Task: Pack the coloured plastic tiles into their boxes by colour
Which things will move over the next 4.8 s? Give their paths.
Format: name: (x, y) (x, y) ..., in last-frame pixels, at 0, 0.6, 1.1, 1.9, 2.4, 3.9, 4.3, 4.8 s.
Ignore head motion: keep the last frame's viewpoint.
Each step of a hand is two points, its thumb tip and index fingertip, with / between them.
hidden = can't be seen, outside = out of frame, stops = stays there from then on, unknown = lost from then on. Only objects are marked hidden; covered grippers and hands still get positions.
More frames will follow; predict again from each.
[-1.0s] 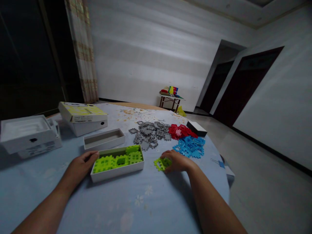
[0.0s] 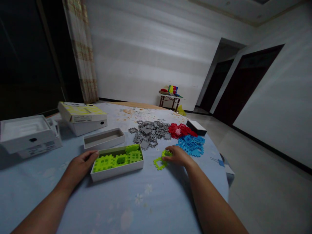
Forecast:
lime green gear-shaped tile: (166, 155) (166, 158) (153, 153) (139, 161) (123, 145) hidden hidden hidden
lime green square frame tile: (160, 163) (160, 163) (160, 163) (160, 163) (160, 163) (160, 163) (160, 171) (116, 144)
right hand: (164, 159)/(166, 150) (167, 164)/(165, 152) (154, 161)/(152, 144) (143, 155)/(139, 151) (129, 141)/(124, 137) (158, 171)/(156, 162) (160, 167)/(159, 163) (124, 143)/(123, 141)

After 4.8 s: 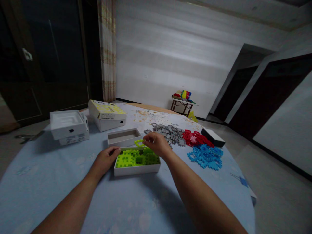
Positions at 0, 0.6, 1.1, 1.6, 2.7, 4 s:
white box base with green tiles: (137, 162) (137, 162) (138, 161) (144, 161) (156, 164) (156, 164)
white box lid with printed label: (124, 137) (124, 137) (124, 137) (125, 138) (149, 130) (152, 149)
left hand: (122, 150)/(122, 150) (122, 150)/(122, 151) (115, 146)/(115, 145) (113, 138)/(110, 145) (134, 133)/(129, 119) (141, 157)/(136, 135)
right hand: (144, 143)/(144, 141) (145, 146)/(141, 144) (157, 153)/(156, 146) (162, 157)/(158, 148) (173, 145)/(172, 137) (173, 155)/(169, 141)

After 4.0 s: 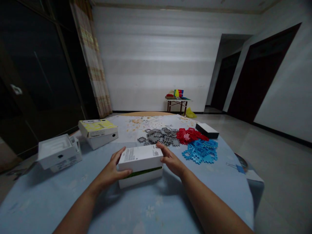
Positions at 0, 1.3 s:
left hand: (130, 168)/(125, 147) (129, 179)/(122, 149)
right hand: (161, 160)/(157, 146) (152, 170)/(154, 149)

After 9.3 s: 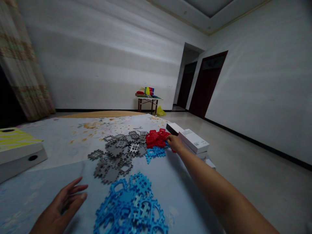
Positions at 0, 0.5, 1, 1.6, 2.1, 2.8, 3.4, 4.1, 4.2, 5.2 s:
pile of blue tiles: (131, 207) (131, 207) (131, 207) (131, 207) (131, 207) (131, 207) (131, 207) (131, 207) (131, 207) (129, 230)
small bunch of blue tiles: (156, 153) (156, 153) (156, 153) (156, 153) (156, 153) (156, 153) (144, 163) (146, 177) (146, 177) hidden
blue tile: (167, 146) (167, 145) (167, 145) (165, 149) (164, 161) (167, 167) (165, 170) (161, 175) (163, 172) hidden
red tile: hidden hidden hidden (160, 150) (156, 164) (158, 151) hidden hidden hidden hidden

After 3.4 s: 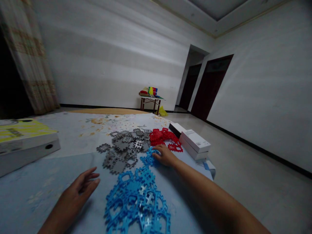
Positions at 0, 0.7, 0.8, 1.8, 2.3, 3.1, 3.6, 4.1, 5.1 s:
pile of blue tiles: (137, 202) (137, 202) (137, 202) (134, 213) (137, 209) stops
small bunch of blue tiles: (150, 157) (151, 171) (151, 171) hidden hidden hidden hidden hidden hidden
small white box with moulded insert: hidden hidden hidden outside outside outside outside (42, 216) (42, 216)
left hand: (98, 180)/(97, 170) (99, 180)/(97, 170) (100, 180)/(99, 170) outside/(136, 201) outside/(128, 186) unknown
right hand: (154, 153)/(153, 148) (159, 161)/(157, 155) (162, 159)/(162, 153) (144, 195)/(145, 172) outside/(141, 196) (152, 180)/(152, 168) stops

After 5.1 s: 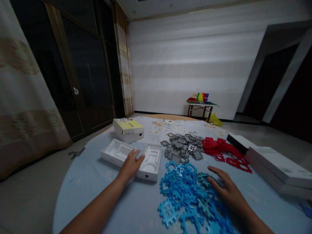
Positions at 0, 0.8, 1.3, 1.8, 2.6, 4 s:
small white box with moulded insert: (151, 162) (149, 145) stops
wide white box base: (118, 153) (118, 153) (119, 163) (140, 172) (145, 174) (137, 171)
white moulded insert tray: (119, 150) (119, 150) (120, 160) (141, 168) (146, 170) (151, 142)
left hand: (143, 156)/(140, 152) (145, 155)/(144, 145) (139, 170)/(139, 164) (138, 150)/(137, 148) (132, 155)/(138, 156) (127, 156)/(128, 156)
right hand: (210, 179)/(208, 169) (211, 178)/(209, 169) (209, 180)/(207, 170) (207, 178)/(205, 169) (157, 164)/(155, 160) (167, 204)/(163, 187)

